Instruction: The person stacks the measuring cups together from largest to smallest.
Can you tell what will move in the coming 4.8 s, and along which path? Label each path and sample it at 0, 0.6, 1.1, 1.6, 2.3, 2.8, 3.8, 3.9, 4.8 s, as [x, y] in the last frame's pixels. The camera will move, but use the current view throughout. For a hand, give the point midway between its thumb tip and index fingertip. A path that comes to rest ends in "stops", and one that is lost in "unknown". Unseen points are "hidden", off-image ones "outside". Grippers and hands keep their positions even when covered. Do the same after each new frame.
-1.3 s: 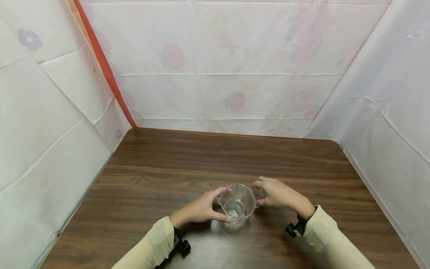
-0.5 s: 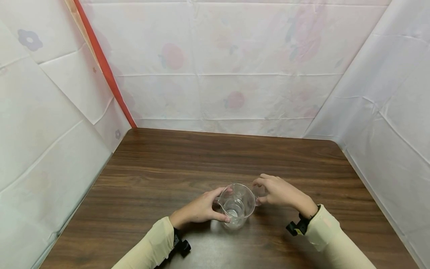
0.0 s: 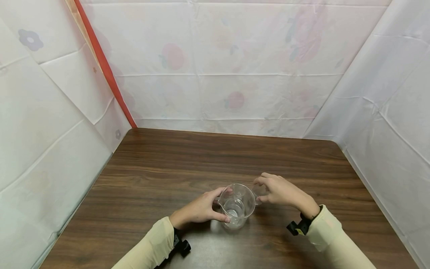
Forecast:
medium clear measuring cup: [260, 194] [261, 190] [261, 189] [263, 186] [265, 183] [264, 180] [262, 176] [262, 176] [256, 176]
right hand: [250, 194] [251, 190] [252, 188] [253, 187] [255, 183] [256, 180] [253, 176] [253, 176] [249, 175]

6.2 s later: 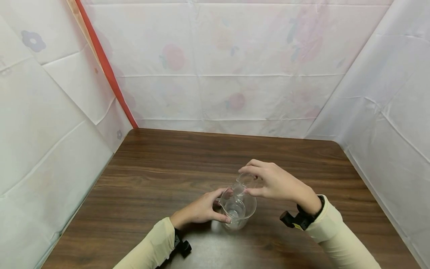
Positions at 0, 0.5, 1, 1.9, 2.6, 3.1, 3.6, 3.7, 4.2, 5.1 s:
medium clear measuring cup: [245, 184] [243, 186] [241, 190] [236, 197] [234, 200] [234, 201] [234, 204] [234, 205] [233, 208] [233, 210]
right hand: [236, 183] [235, 186] [232, 189] [226, 198] [224, 202] [225, 202] [225, 206] [226, 207] [224, 209] [224, 211]

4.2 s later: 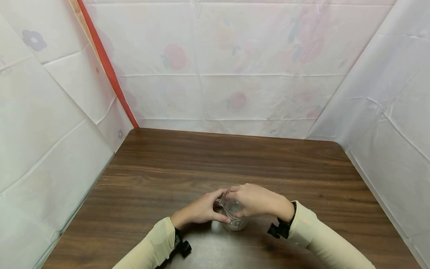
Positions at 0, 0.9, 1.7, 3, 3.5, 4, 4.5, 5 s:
right hand: [224, 209] [224, 211] [225, 211] [225, 210] [225, 207] [226, 199] [231, 190] [236, 184]

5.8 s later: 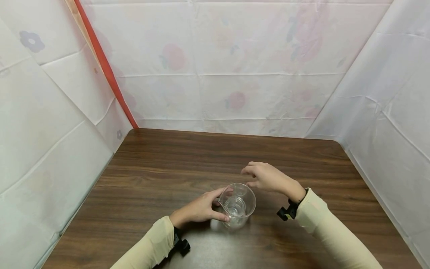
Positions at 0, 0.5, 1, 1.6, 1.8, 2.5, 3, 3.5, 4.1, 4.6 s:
small clear measuring cup: [241, 191] [241, 191] [241, 189] [241, 188] [242, 187] [247, 178] [251, 171] [251, 170] [248, 170] [242, 176]
right hand: [238, 181] [233, 188] [230, 193] [230, 191] [233, 190] [239, 180] [243, 171] [243, 169] [240, 170] [234, 175]

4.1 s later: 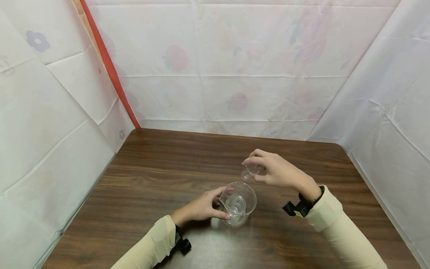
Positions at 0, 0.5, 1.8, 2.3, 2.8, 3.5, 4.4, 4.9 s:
small clear measuring cup: [251, 171] [245, 177] [236, 192] [234, 197] [234, 201] [234, 202] [233, 206] [233, 207]
right hand: [243, 171] [236, 176] [228, 192] [225, 197] [225, 202] [227, 203] [226, 207] [226, 208]

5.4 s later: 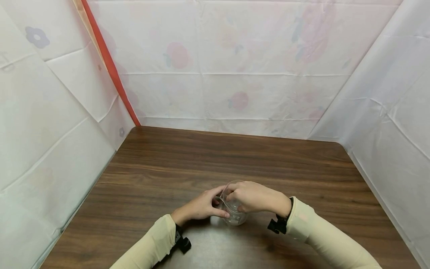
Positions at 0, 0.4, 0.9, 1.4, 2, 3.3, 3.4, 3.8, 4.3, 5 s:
right hand: [227, 207] [227, 207] [226, 208] [226, 208] [223, 205] [223, 197] [223, 196] [226, 192] [231, 183] [238, 173]

